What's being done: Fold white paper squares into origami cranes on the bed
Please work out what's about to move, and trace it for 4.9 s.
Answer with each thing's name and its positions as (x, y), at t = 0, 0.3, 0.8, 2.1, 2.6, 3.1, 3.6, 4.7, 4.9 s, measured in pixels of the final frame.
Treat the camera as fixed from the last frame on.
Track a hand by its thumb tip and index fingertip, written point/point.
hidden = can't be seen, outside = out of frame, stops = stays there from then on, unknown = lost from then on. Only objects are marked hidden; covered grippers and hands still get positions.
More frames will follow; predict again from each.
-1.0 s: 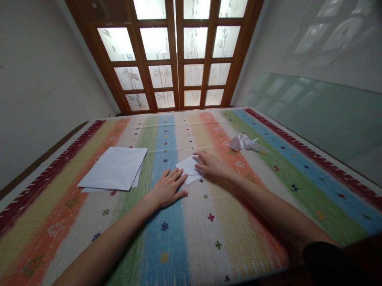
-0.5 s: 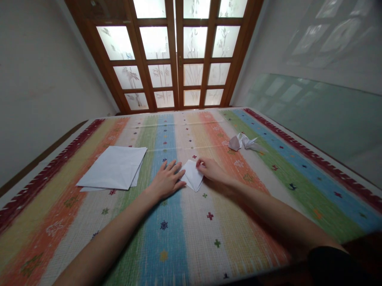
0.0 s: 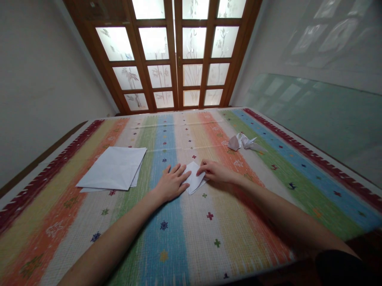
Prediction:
left hand: (189, 185)/(191, 174) (190, 189)/(192, 175) (192, 188)/(192, 174) (191, 190)/(192, 174) (193, 200)/(196, 182) (188, 217)/(196, 192) (190, 217)/(195, 193) (189, 184)/(189, 172) (190, 182)/(188, 171)
right hand: (203, 175)/(197, 177) (198, 173)/(198, 178) (194, 171)/(196, 174) (196, 171)/(199, 172) (197, 170)/(199, 172) (197, 170)/(200, 171) (203, 170)/(203, 169) (196, 179)/(196, 174) (197, 175)/(195, 174)

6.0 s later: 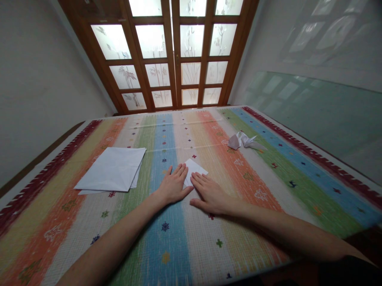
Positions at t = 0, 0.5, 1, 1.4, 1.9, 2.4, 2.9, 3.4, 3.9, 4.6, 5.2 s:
left hand: (193, 188)/(189, 170) (193, 188)/(189, 169) (194, 194)/(188, 164) (193, 195)/(187, 162) (188, 187)/(180, 187) (187, 186)/(184, 180) (188, 188)/(182, 180) (189, 182)/(187, 178) (183, 178)/(184, 181) (185, 175)/(184, 179) (186, 178)/(187, 182)
right hand: (190, 202)/(190, 179) (191, 190)/(190, 168) (195, 186)/(191, 161) (197, 186)/(192, 167) (201, 188)/(196, 175) (200, 184)/(198, 173) (204, 173)/(198, 168) (204, 173)/(199, 165) (204, 172)/(200, 166) (199, 176)/(196, 176) (184, 187)/(183, 181)

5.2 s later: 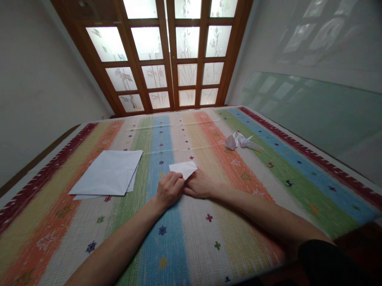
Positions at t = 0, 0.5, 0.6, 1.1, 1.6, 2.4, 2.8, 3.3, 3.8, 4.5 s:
left hand: (183, 180)/(184, 184) (187, 188)/(179, 164) (183, 181)/(175, 158) (182, 179)/(176, 159) (181, 175)/(177, 161) (178, 176)/(178, 164) (178, 176)/(178, 166) (182, 180)/(176, 158) (185, 184)/(185, 179) (186, 174)/(184, 175)
right hand: (181, 189)/(180, 183) (175, 195)/(172, 181) (175, 197)/(173, 174) (176, 197)/(174, 172) (178, 193)/(176, 176) (179, 191)/(174, 172) (179, 192)/(174, 177) (185, 187)/(181, 175) (197, 187)/(192, 183) (197, 186)/(192, 184)

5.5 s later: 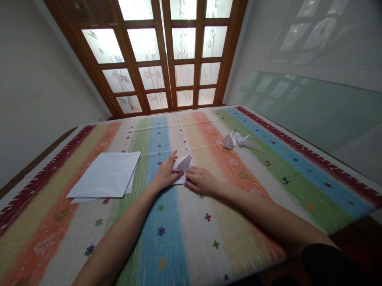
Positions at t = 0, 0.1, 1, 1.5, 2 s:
left hand: (182, 171)/(177, 150) (182, 172)/(178, 152) (177, 173)/(178, 153) (178, 168)/(183, 154) (180, 162)/(183, 163)
right hand: (185, 184)/(188, 183) (184, 181)/(186, 180) (176, 172)/(174, 172) (178, 169)/(180, 174) (177, 170)/(175, 171)

